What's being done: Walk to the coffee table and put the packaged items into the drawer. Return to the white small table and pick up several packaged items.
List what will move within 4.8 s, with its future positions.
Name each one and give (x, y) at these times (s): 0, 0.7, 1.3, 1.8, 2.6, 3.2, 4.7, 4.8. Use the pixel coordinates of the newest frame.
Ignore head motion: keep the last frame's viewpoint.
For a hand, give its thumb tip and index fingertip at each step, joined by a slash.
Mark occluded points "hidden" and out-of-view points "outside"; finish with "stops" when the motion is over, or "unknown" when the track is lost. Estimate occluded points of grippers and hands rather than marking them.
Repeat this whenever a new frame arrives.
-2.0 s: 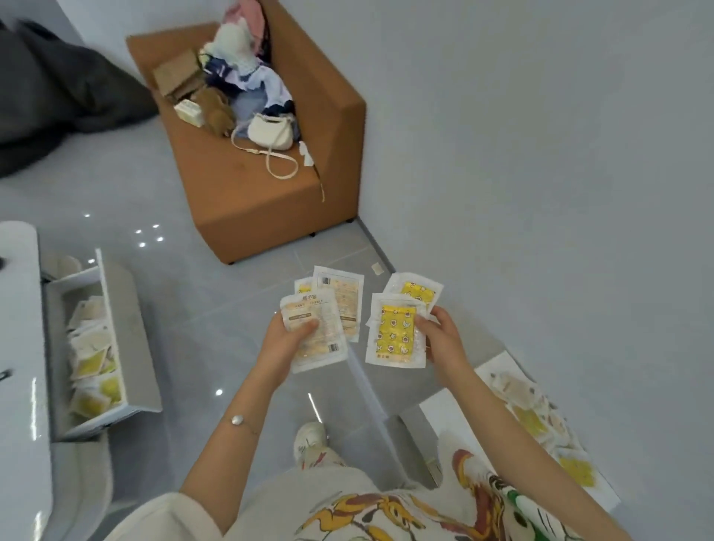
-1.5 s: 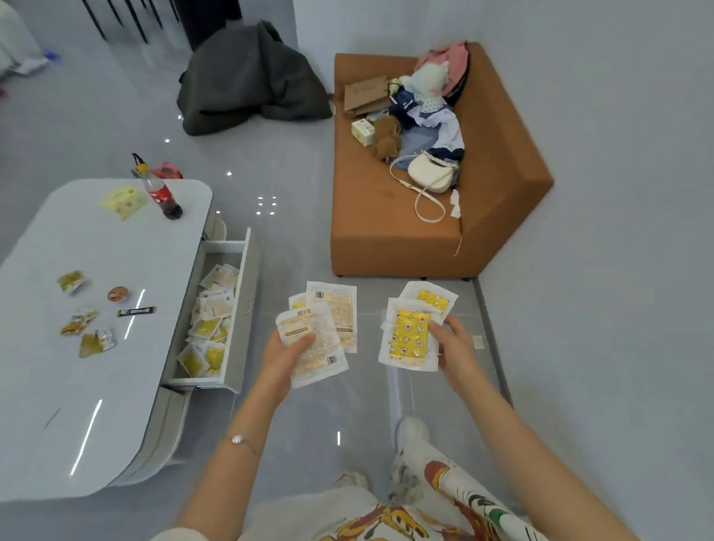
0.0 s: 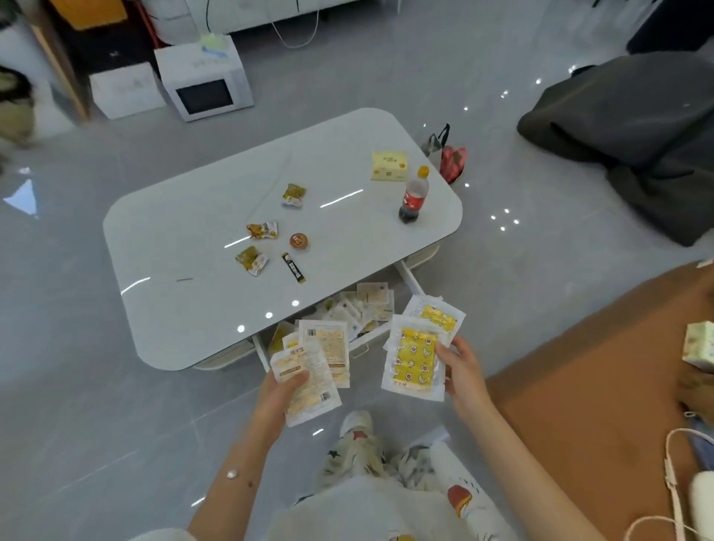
bunch of white and beige packets: (309, 368) (306, 343) (303, 344) (303, 344) hidden hidden hidden hidden
bunch of yellow patterned packets: (419, 349) (348, 317) (345, 317) (345, 317) hidden hidden hidden hidden
left hand: (309, 377)/(305, 361) (307, 342)/(300, 339) (297, 314)/(280, 308) (282, 304)/(254, 292) outside outside outside outside
right hand: (434, 345)/(433, 335) (357, 314)/(355, 309) (348, 292)/(347, 280) (346, 265)/(336, 242) outside outside unknown

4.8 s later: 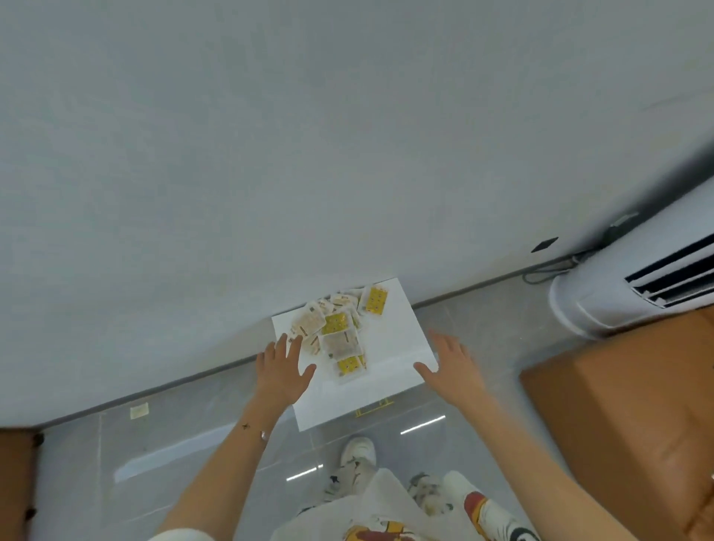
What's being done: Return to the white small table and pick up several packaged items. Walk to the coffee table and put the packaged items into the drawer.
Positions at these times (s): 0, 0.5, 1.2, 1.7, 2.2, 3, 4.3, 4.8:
bunch of white and beige packets: (309, 325) (309, 325) (306, 324) (308, 326) (292, 334) outside outside outside
bunch of yellow patterned packets: (376, 299) (376, 299) (370, 308) (368, 317) (380, 300) (210, 442) outside outside
left hand: (314, 360)/(298, 333) (310, 352)/(295, 343) (309, 331)/(281, 334) (311, 334)/(300, 335) (286, 342)/(274, 335) outside outside outside
right hand: (417, 360)/(430, 327) (369, 325)/(382, 304) (366, 307)/(370, 285) (361, 314)/(366, 301) (379, 295)/(381, 285) (202, 428)/(197, 405) outside unknown

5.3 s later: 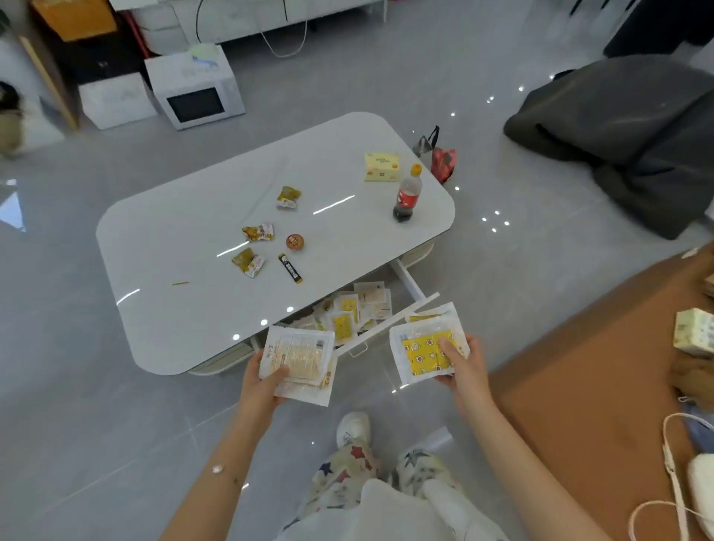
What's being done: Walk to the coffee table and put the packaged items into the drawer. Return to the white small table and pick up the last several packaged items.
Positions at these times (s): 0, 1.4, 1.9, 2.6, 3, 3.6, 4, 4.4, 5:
bunch of white and beige packets: (299, 363) (293, 350) (293, 350) (293, 350) hidden hidden hidden hidden hidden
bunch of yellow patterned packets: (428, 347) (339, 333) (339, 333) (339, 333) hidden hidden hidden hidden hidden
left hand: (288, 369)/(276, 352) (276, 316)/(260, 303) (274, 297)/(247, 273) (125, 431)/(50, 426) outside unknown
right hand: (439, 339)/(448, 336) (332, 304)/(337, 291) (321, 268)/(306, 233) (179, 359)/(128, 318) outside outside unknown

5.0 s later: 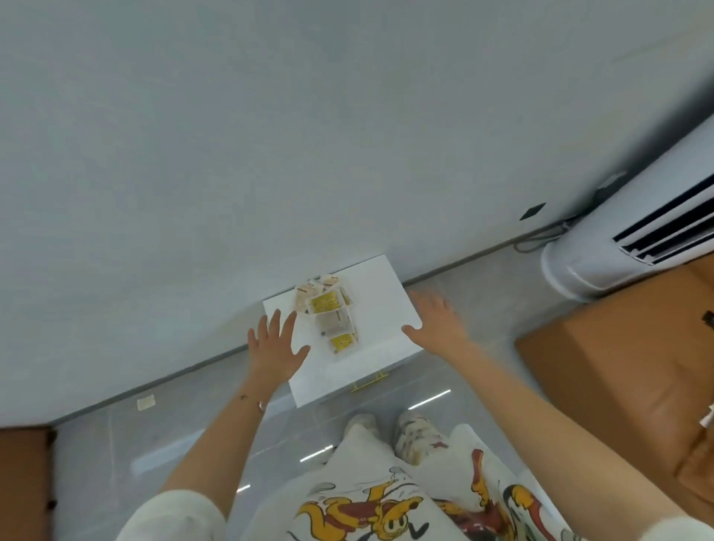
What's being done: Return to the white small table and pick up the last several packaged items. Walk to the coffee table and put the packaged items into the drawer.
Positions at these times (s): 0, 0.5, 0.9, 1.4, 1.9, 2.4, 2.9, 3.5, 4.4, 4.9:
bunch of white and beige packets: (337, 326) (337, 326) (337, 325) (348, 338) (343, 343) (345, 342) (341, 342) (258, 407) outside outside
bunch of yellow patterned packets: (326, 302) (326, 302) (325, 304) (350, 302) (359, 313) (363, 313) (359, 306) (289, 339) outside outside
left hand: (307, 341)/(291, 309) (337, 337)/(310, 321) (348, 340)/(321, 319) (357, 359)/(336, 337) (342, 347)/(333, 344) (343, 344)/(331, 345) (336, 347)/(328, 346) (256, 412)/(243, 418) outside outside
right hand: (403, 324)/(412, 289) (354, 298)/(359, 278) (331, 302)/(341, 282) (359, 301)/(361, 301) (368, 315)/(368, 312) (371, 316)/(371, 312) (369, 308)/(367, 304) (300, 332)/(294, 317) outside outside

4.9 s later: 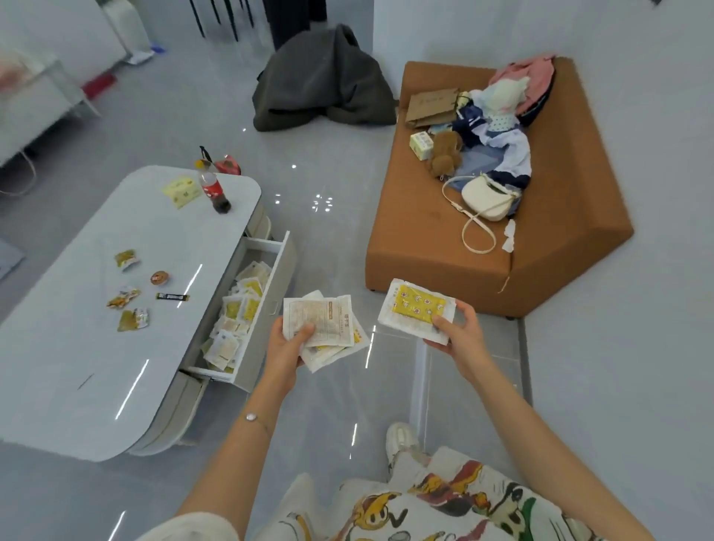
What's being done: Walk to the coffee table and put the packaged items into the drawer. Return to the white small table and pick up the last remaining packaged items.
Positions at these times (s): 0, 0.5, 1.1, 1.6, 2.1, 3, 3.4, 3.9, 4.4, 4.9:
bunch of white and beige packets: (322, 327) (263, 289) (194, 268) (214, 318) (228, 327) (228, 315) (228, 315) hidden hidden hidden
bunch of yellow patterned packets: (418, 308) (335, 243) (258, 225) (244, 272) (253, 281) (210, 256) hidden hidden hidden hidden
left hand: (313, 325)/(301, 311) (253, 293)/(236, 292) (188, 271)/(184, 281) (215, 322)/(209, 329) (231, 333)/(225, 340) (177, 293)/(158, 308) (117, 319)/(76, 342) (114, 531)/outside outside outside
right hand: (433, 319)/(446, 303) (349, 243)/(354, 231) (267, 218)/(267, 207) (250, 263)/(246, 258) (260, 274)/(254, 268) (194, 257)/(192, 250) (129, 273)/(99, 267) (51, 460)/outside outside outside

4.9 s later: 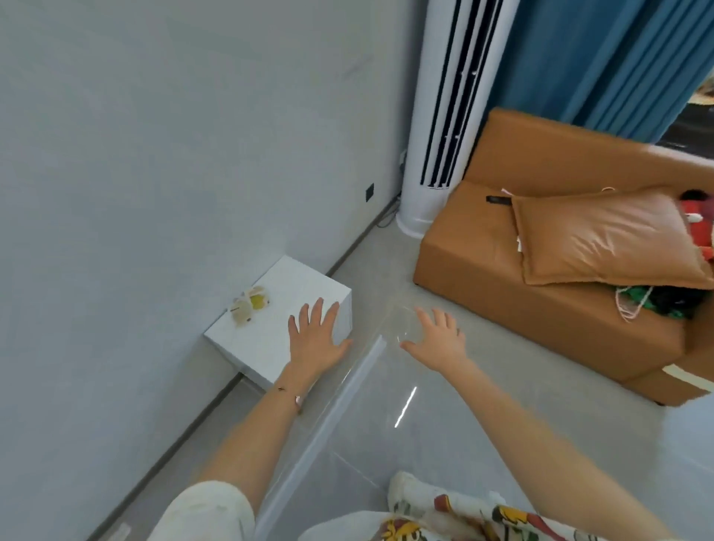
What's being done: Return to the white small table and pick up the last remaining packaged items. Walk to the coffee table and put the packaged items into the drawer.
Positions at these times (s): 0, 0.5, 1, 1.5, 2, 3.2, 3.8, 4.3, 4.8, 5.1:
bunch of white and beige packets: (242, 311) (242, 311) (242, 311) (242, 311) (242, 311) (209, 331) outside outside outside outside
bunch of yellow patterned packets: (258, 299) (258, 299) (258, 299) (258, 299) (258, 299) (228, 292) (146, 468) outside outside outside
left hand: (350, 336)/(334, 301) (286, 325)/(255, 307) (257, 302)/(233, 294) (241, 317)/(221, 317) (242, 318)/(222, 323) (218, 338)/(202, 346) outside outside outside outside
right hand: (403, 339)/(419, 305) (333, 295)/(329, 262) (310, 261)/(314, 243) (271, 281)/(284, 276) (256, 302)/(262, 284) (231, 278)/(225, 277) (146, 438)/(121, 445) outside outside unknown

